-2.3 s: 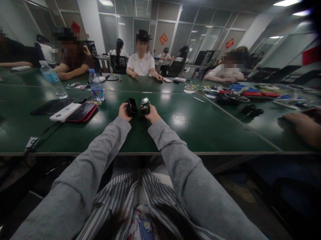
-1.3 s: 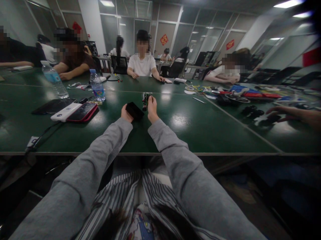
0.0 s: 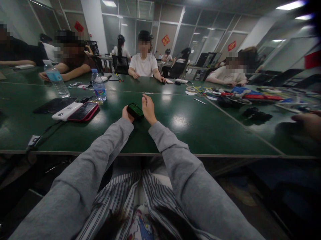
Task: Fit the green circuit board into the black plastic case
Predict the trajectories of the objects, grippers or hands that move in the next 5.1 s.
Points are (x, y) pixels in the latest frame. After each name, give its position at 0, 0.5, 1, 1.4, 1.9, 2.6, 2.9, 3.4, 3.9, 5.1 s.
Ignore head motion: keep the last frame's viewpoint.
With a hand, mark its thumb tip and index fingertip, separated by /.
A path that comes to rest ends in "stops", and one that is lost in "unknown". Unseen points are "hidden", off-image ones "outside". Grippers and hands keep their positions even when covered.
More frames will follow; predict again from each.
black plastic case: (134, 113) (135, 111) (141, 108) (141, 108) (141, 108) (135, 107) (132, 109) (134, 112) (133, 111) (131, 112)
green circuit board: (135, 109) (136, 107) hidden hidden hidden (149, 105) (148, 105) (147, 102) (139, 101) (135, 104)
left hand: (129, 105)/(134, 103) (129, 101)/(136, 101) (131, 97)/(132, 97) (137, 100)/(135, 100) (139, 103)/(133, 98) (129, 103)/(131, 103) (123, 99)/(131, 102) (126, 105)/(131, 102) stops
right hand: (143, 96)/(140, 95) (139, 101)/(137, 102) (144, 105)/(140, 105) (144, 104)/(141, 105) unknown

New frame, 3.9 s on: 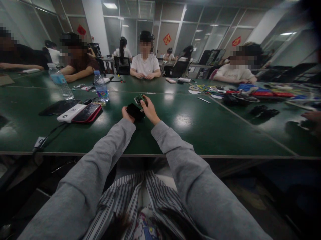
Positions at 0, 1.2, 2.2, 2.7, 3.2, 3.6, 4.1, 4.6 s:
black plastic case: (135, 112) (134, 112) (133, 111) (135, 114) (140, 111) (145, 108) (145, 103) (138, 100)
green circuit board: (141, 102) (137, 104) (135, 106) (136, 110) (140, 110) (144, 110) (148, 111) (149, 109)
right hand: (140, 98)/(141, 95) (137, 106)/(135, 99) (133, 107)/(133, 103) (139, 102)/(140, 101) (141, 102)/(140, 104) (150, 104)/(144, 104) (152, 106)/(146, 104) (155, 106)/(149, 105)

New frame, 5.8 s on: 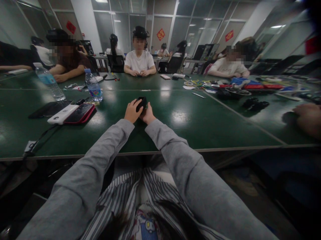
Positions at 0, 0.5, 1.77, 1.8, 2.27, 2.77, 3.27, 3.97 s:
black plastic case: (141, 105) (142, 107) (142, 106) (142, 107) (132, 106) (133, 107) (133, 108) (144, 106)
left hand: (141, 107)/(142, 100) (142, 110)/(142, 102) (139, 102)/(136, 99) (138, 101)/(136, 99) (125, 100)/(138, 101) unknown
right hand: (148, 103)/(139, 102) (146, 102)/(138, 101) (140, 102)/(139, 102) (140, 102)/(140, 102) (135, 110)/(136, 98) (137, 98)/(136, 97) (131, 108)/(133, 102) (148, 100)/(142, 102)

